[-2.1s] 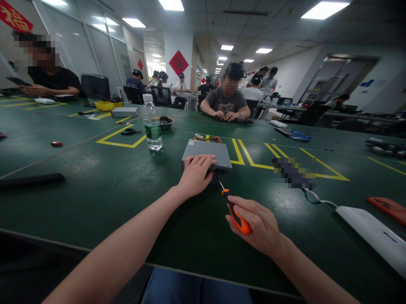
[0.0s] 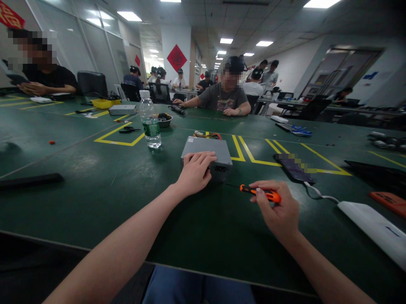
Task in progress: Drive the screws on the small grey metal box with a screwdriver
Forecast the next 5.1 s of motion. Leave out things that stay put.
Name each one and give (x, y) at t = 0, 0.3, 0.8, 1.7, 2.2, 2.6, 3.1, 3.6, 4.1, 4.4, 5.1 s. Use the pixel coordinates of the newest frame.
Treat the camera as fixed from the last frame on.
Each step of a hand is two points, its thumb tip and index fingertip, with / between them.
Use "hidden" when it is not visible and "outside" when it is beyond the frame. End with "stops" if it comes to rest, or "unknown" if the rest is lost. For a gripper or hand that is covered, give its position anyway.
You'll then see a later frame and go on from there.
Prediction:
orange and black screwdriver: (251, 191) (253, 189) (254, 186) (244, 187) (243, 187) (244, 188) (244, 188) (227, 196) (220, 197) (217, 199) (217, 201)
right hand: (258, 190)/(257, 188) (262, 187)/(263, 188) (267, 194)/(271, 190) (251, 199)/(255, 192) (251, 199)/(254, 193) (250, 199)/(254, 193) (249, 198)/(254, 193) (226, 210)/(222, 210) (214, 228)/(214, 210) (218, 233)/(209, 213) (213, 234)/(212, 222)

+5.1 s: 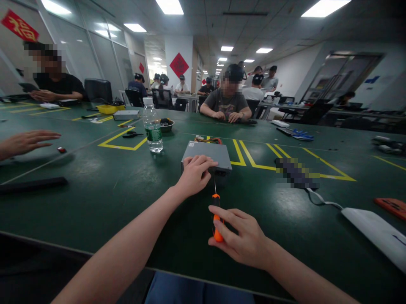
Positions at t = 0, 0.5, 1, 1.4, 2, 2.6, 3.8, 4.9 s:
orange and black screwdriver: (217, 206) (213, 206) (214, 206) (216, 207) (235, 208) (235, 209) (227, 208) (234, 209)
right hand: (213, 240)/(213, 227) (210, 242)/(212, 228) (210, 243)/(210, 226) (212, 240)/(213, 225) (234, 238)/(228, 223) (234, 236)/(228, 223) (228, 246)/(220, 222) (231, 240)/(231, 223)

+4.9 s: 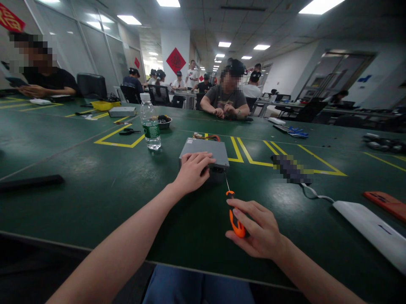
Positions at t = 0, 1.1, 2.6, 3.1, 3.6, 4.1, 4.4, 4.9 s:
orange and black screwdriver: (232, 203) (229, 203) (234, 203) (228, 200) (221, 200) (214, 199) stops
right hand: (230, 232)/(230, 217) (225, 237)/(225, 216) (228, 233)/(231, 217) (229, 217)/(226, 213) (213, 222)/(215, 214) (210, 232)/(207, 216) (212, 226)/(207, 220) (212, 237)/(208, 222)

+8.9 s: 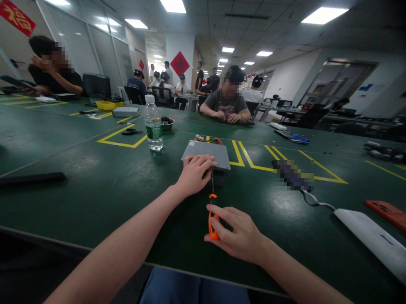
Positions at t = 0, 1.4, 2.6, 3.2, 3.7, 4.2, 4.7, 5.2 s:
orange and black screwdriver: (213, 204) (213, 204) (236, 206) (234, 206) (229, 207) stops
right hand: (209, 238)/(211, 225) (211, 239)/(209, 225) (235, 233)/(230, 217) (231, 234)/(227, 216) (222, 237)/(225, 219) (219, 239)/(224, 220) (218, 247)/(223, 219) (219, 235)/(224, 221)

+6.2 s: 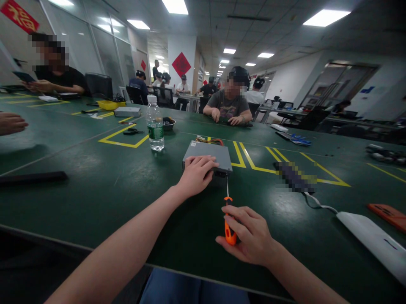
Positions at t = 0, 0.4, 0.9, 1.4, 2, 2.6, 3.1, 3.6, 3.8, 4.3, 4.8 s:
orange and black screwdriver: (229, 208) (221, 208) (219, 206) (216, 206) stops
right hand: (221, 238)/(222, 222) (219, 241)/(219, 223) (215, 241)/(215, 219) (209, 244)/(213, 227) (210, 240)/(211, 227) (209, 238)/(211, 222) (208, 241)/(209, 225) (208, 239)/(208, 225) (208, 243)/(209, 222) stops

